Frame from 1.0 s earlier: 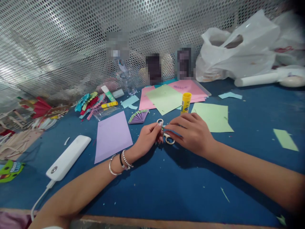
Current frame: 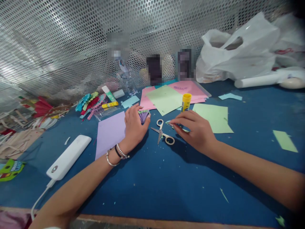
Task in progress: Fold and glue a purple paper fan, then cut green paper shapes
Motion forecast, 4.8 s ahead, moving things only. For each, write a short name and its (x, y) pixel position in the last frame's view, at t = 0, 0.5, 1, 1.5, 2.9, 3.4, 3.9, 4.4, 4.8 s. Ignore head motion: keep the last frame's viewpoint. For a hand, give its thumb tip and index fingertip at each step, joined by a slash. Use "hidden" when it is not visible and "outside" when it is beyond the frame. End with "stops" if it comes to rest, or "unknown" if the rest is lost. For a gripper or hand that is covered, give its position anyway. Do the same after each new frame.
pleated purple paper fan with green trim: (143, 116) (152, 120) (159, 129) (164, 125) (158, 120) (158, 120) (138, 111) (141, 114) (148, 119)
left hand: (150, 117)/(144, 109) (159, 131)/(152, 109) (166, 147)/(162, 119) (161, 123)/(164, 126) (153, 117)/(151, 116) (154, 118)/(150, 115) (148, 118)/(136, 110) (143, 120)/(130, 112) (146, 122)/(137, 113)
right hand: (174, 125)/(170, 123) (176, 128)/(175, 119) (171, 132)/(176, 118) (173, 130)/(180, 115) (175, 128)/(185, 111) (176, 126)/(183, 112) (176, 122)/(173, 115) (175, 121)/(171, 115) (171, 121)/(169, 120)

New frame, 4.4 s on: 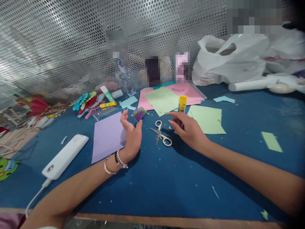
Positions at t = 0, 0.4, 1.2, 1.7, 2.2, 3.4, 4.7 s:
pleated purple paper fan with green trim: (139, 114) (145, 118) stops
purple paper sheet: (109, 135) (109, 135) (109, 135) (110, 132) (109, 132) (173, 152) (172, 150)
left hand: (141, 120)/(128, 112) (144, 122)/(135, 113) (139, 131)/(137, 117) (120, 155)/(120, 129) (119, 147)/(122, 138) (180, 196)/(188, 178) outside/(227, 224)
right hand: (171, 122)/(168, 116) (168, 121)/(166, 120) (170, 112)/(172, 113) (170, 185)/(153, 165) (171, 165)/(159, 152) (207, 197)/(210, 199) (203, 181)/(208, 187)

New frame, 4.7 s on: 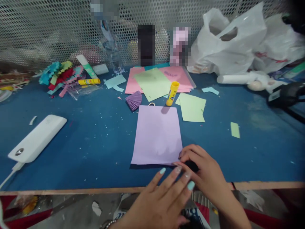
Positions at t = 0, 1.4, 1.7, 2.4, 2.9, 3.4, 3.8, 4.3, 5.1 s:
left hand: (185, 217)/(191, 188) (161, 194)/(160, 162) (160, 192)/(161, 163) (170, 197)/(170, 166) (170, 192)/(172, 164) (168, 192)/(172, 167) (168, 192)/(172, 167) (165, 192)/(163, 162) (161, 190)/(161, 164)
right hand: (180, 160)/(183, 164) (174, 158)/(182, 162) (172, 156)/(182, 162) (174, 158)/(180, 160) (175, 158)/(180, 160) (175, 157)/(180, 160) (177, 159)/(182, 164) stops

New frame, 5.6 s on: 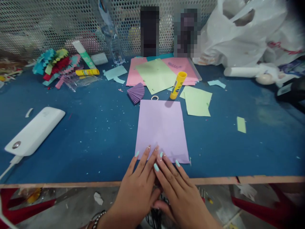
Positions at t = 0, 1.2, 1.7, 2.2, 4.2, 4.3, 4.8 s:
purple paper sheet: (162, 130) (162, 132) (174, 203) (169, 192) (140, 116) (154, 132) (153, 137)
left hand: (163, 183)/(163, 157) (152, 166)/(158, 164) (153, 163)/(159, 166) (150, 158)/(154, 156) (124, 172)/(135, 170) (137, 171)/(147, 168) (143, 169)/(150, 162)
right hand: (152, 201)/(152, 170) (228, 187)/(217, 179) (194, 176)/(184, 168) (181, 151)/(175, 151) (188, 170)/(198, 174) (181, 171)/(180, 168) (176, 159)/(178, 160)

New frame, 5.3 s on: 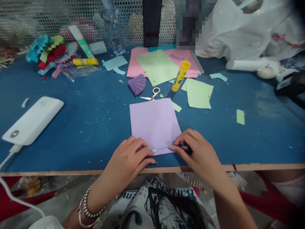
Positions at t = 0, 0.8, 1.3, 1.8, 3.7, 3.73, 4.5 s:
purple paper sheet: (154, 126) (165, 183) (160, 167) (159, 166) (145, 106) (151, 111) (158, 132)
left hand: (154, 160)/(153, 155) (152, 151)/(152, 153) (140, 151)/(147, 148) (145, 158)/(145, 151) (127, 160)/(140, 154) (127, 160)/(140, 154) (147, 159)/(154, 153)
right hand: (175, 145)/(177, 146) (177, 148)/(169, 141) (181, 148)/(176, 148) (178, 156)/(176, 155) (189, 161)/(204, 155) (189, 161)/(204, 155) (178, 149)/(178, 151)

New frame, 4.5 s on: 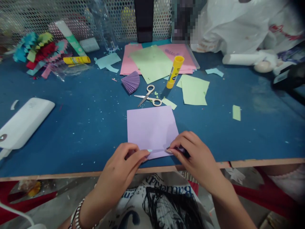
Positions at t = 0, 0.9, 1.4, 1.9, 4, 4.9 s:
purple paper sheet: (152, 130) (181, 182) (159, 176) (156, 179) (138, 102) (151, 129)
left hand: (141, 159)/(148, 152) (146, 190)/(148, 196) (146, 151)/(149, 152) (144, 148)/(148, 146) (128, 158)/(136, 154) (143, 150)/(147, 148)
right hand: (172, 148)/(172, 149) (214, 137)/(198, 134) (174, 153)/(166, 145) (172, 150)/(167, 147) (183, 161)/(187, 150) (171, 144)/(171, 146)

